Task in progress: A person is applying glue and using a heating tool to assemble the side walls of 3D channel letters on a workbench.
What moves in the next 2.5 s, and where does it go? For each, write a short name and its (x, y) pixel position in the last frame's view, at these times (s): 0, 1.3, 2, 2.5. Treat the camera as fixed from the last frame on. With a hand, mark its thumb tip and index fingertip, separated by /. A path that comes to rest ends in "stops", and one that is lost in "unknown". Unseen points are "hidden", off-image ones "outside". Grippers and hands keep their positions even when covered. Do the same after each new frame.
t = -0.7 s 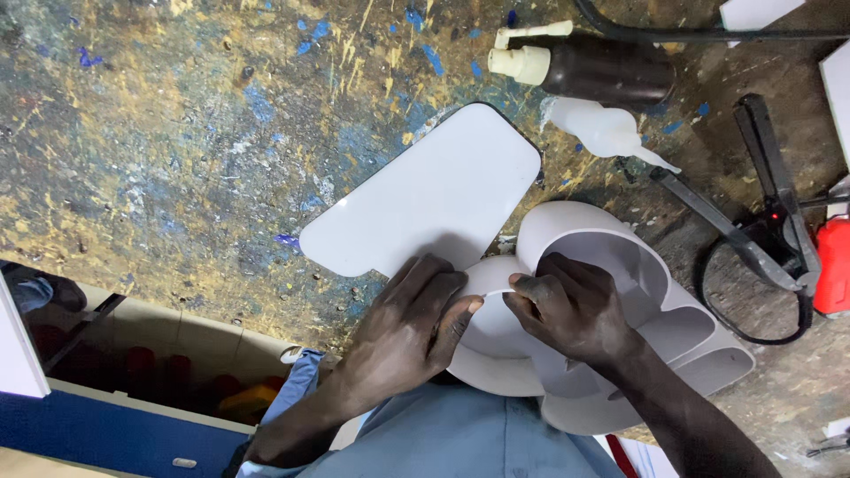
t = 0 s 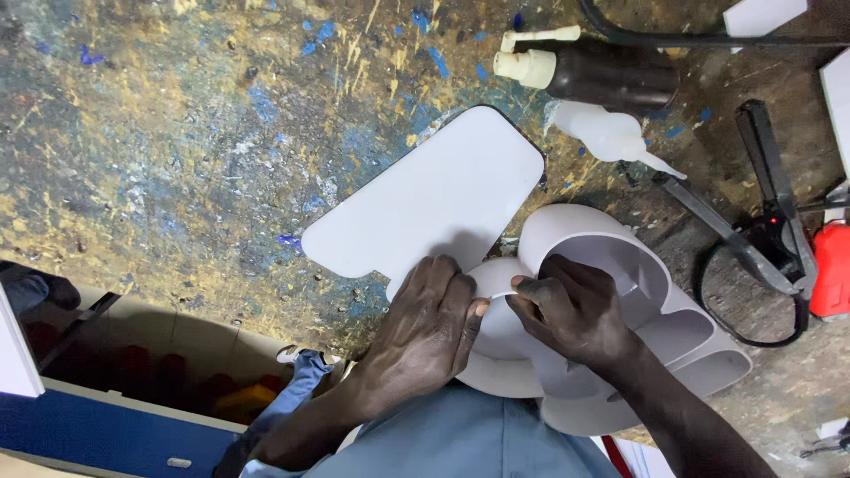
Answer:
white 3D channel letter with curved side walls: (591, 332) (604, 387) (590, 367) (588, 366)
left hand: (484, 303)/(465, 304) (495, 311)/(484, 291) (487, 302)/(481, 278) (485, 302)/(478, 283)
right hand: (518, 281)/(525, 286) (538, 325)/(520, 281) (581, 312)/(580, 301) (585, 331)/(579, 306)

